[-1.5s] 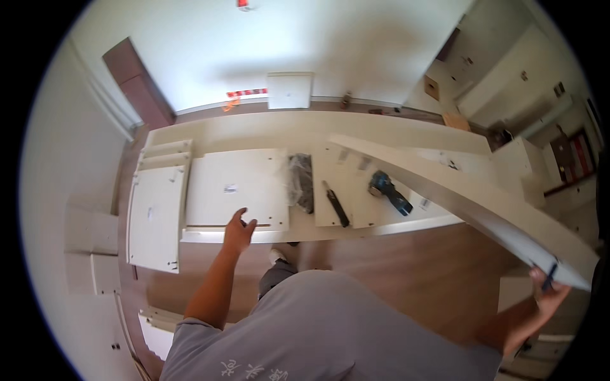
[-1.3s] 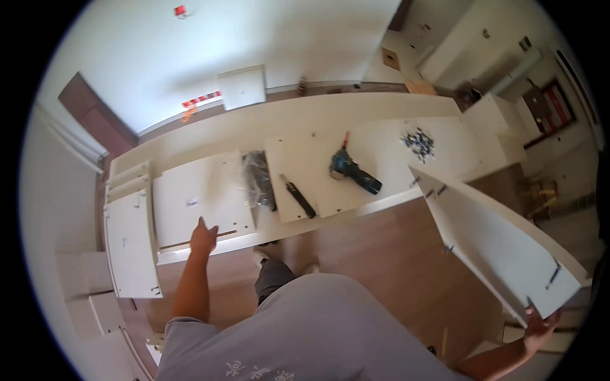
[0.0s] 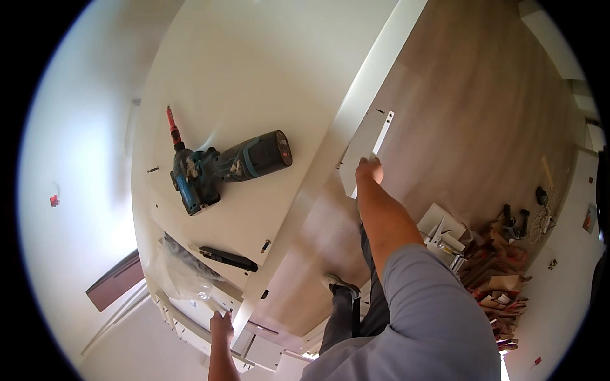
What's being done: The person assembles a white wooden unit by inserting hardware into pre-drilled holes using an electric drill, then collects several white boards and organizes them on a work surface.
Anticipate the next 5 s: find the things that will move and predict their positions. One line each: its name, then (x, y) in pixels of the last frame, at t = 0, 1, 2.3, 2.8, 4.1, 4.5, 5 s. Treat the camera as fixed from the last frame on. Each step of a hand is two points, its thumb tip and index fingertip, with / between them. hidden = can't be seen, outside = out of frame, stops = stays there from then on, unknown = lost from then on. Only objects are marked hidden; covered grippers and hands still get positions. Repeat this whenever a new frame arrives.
teal cordless drill with red bit: (214, 171) (214, 171) (245, 304) (224, 308) (231, 333) (240, 330) (234, 306)
white board with dowel pins: (364, 148) (342, 160) hidden hidden hidden hidden hidden
handful of small dowel screws: hidden hidden (222, 307) (226, 318) (227, 317) (237, 317) (224, 306)
left hand: (228, 313)/(224, 320) (235, 299)/(230, 306) (212, 302)/(216, 299) (215, 313)/(217, 306) (215, 309)/(219, 309) (223, 309)/(229, 306) (210, 298)/(218, 299)
right hand: (363, 159)/(370, 158) (366, 208)/(366, 198) (259, 322)/(251, 308) (233, 326)/(233, 313) (250, 351)/(235, 336) (256, 346)/(242, 331) (246, 326)/(249, 314)

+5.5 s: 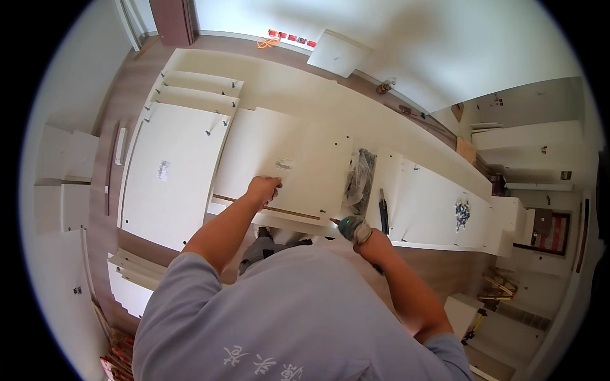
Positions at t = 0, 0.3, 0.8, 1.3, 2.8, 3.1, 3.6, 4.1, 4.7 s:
teal cordless drill with red bit: (356, 231) (362, 223) (360, 225) (355, 227) (358, 179) (368, 150) (362, 138) (365, 169) (343, 206)
handful of small dowel screws: hidden hidden hidden (272, 191) (271, 184) (269, 185) (266, 185) (263, 186) (294, 194)
left hand: (281, 179)/(280, 187) (281, 177)/(280, 186) (280, 177)/(279, 185) (272, 177)/(277, 180) (272, 170)/(273, 173) (268, 166)/(270, 179) (268, 167)/(271, 180) (261, 170)/(268, 177) (294, 173)/(303, 182)
right hand: (356, 245)/(358, 241) (358, 240)/(361, 238) (357, 241)/(361, 239) (362, 242)/(365, 235) (347, 194)/(348, 190) (362, 165)/(364, 164) (364, 157)/(365, 154) (361, 189)/(359, 182) (334, 224)/(333, 214)

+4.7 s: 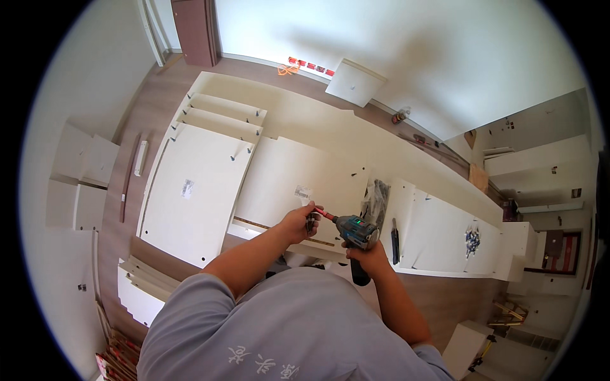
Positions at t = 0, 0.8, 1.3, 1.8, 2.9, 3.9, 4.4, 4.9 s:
teal cordless drill with red bit: (357, 234) (389, 161) (386, 164) (382, 228) (391, 290) (399, 276) (428, 240) (427, 233)
left hand: (312, 202)/(320, 211) (292, 196)/(293, 212) (293, 195)/(293, 211) (292, 221)/(294, 230) (347, 271)/(344, 275) (306, 258)/(310, 259) (281, 220)/(282, 236) (283, 231)/(283, 245)
right hand: (348, 251)/(347, 242) (386, 180)/(388, 178) (387, 182)/(388, 180) (376, 245)/(374, 234) (387, 306)/(384, 292) (392, 289)/(393, 275) (427, 248)/(434, 236) (426, 241)/(435, 230)

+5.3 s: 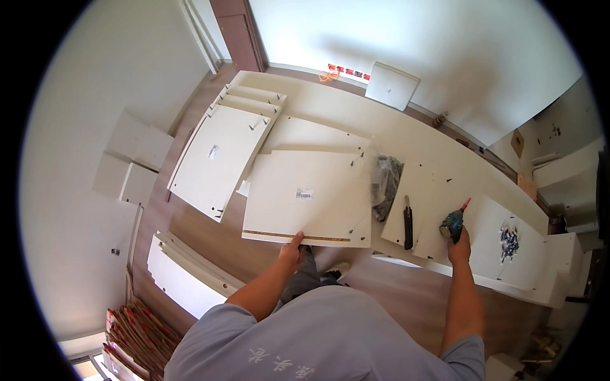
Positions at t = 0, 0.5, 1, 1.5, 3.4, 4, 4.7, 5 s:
teal cordless drill with red bit: (453, 226) (452, 227) (455, 232) (455, 232) (455, 232) (455, 232) (451, 228) (394, 259)
white board with groove and label: (307, 197) (310, 212) (331, 191) (454, 214) hidden hidden hidden hidden
left hand: (301, 233)/(301, 243) (296, 244)/(292, 251) (284, 240)/(281, 224) (388, 270)/(397, 250) (297, 222)/(292, 194) (297, 222)/(292, 194) (314, 228)/(309, 210) (307, 219)/(307, 226)
right hand: (452, 243)/(464, 226) (451, 239)/(459, 225) (476, 221)/(487, 209) (533, 246)/(569, 217) (401, 280)/(402, 276) (399, 279)/(402, 274) (449, 242)/(462, 224) (388, 273)/(391, 255)

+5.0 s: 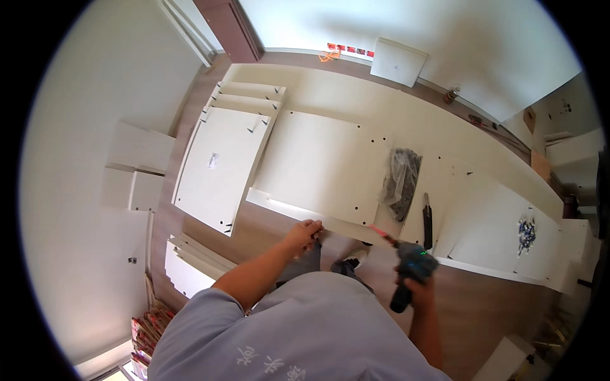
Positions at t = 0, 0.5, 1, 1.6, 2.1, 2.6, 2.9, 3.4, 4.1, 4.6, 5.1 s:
teal cordless drill with red bit: (415, 267) (367, 257) (363, 252) (374, 225) (377, 222) (364, 236) (355, 239) (362, 247) (393, 250) (377, 239) (389, 234)
handful of small dowel screws: hidden hidden hidden hidden hidden (309, 198) (316, 202) (329, 212) (307, 195) hidden hidden
left hand: (322, 223)/(322, 229) (334, 209)/(331, 220) (337, 211)/(334, 220) (312, 176)/(314, 186) (314, 176)/(316, 186) (310, 193)/(318, 187) (319, 193)/(325, 191) (332, 201)/(337, 202) (312, 186)/(318, 186) stops
right hand: (408, 281)/(411, 260) (359, 275)/(360, 257) (355, 267)/(358, 250) (373, 242)/(380, 236) (375, 239)/(383, 234) (355, 253)/(358, 242) (345, 258)/(349, 248) (348, 263)/(352, 252) (382, 261)/(385, 257) (377, 254)/(386, 248) (382, 250)/(388, 248)

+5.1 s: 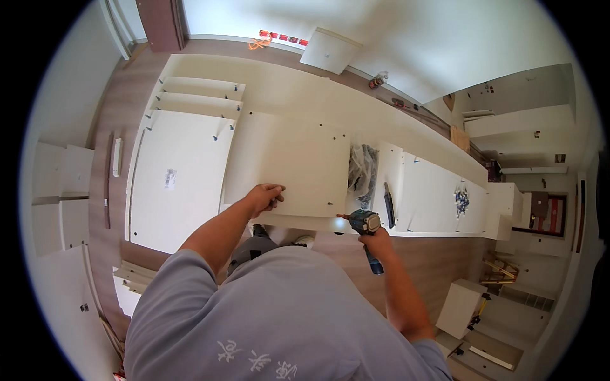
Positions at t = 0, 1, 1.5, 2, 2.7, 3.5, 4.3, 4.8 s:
teal cordless drill with red bit: (365, 224) (355, 228) (348, 218) (373, 149) (369, 133) (345, 207) (364, 158) (360, 137)
left hand: (281, 191)/(285, 190) (298, 210)/(303, 210) (310, 198)/(309, 201) (262, 178)/(265, 188) (263, 180)/(267, 191) (275, 179)/(279, 171) (269, 179)/(272, 192) (270, 182)/(273, 195)
right hand: (362, 239)/(364, 235) (352, 246)/(346, 231) (346, 232)/(342, 224) (365, 161)/(365, 160) (368, 147)/(369, 148) (344, 222)/(340, 208) (355, 169)/(355, 168) (358, 152)/(360, 151)

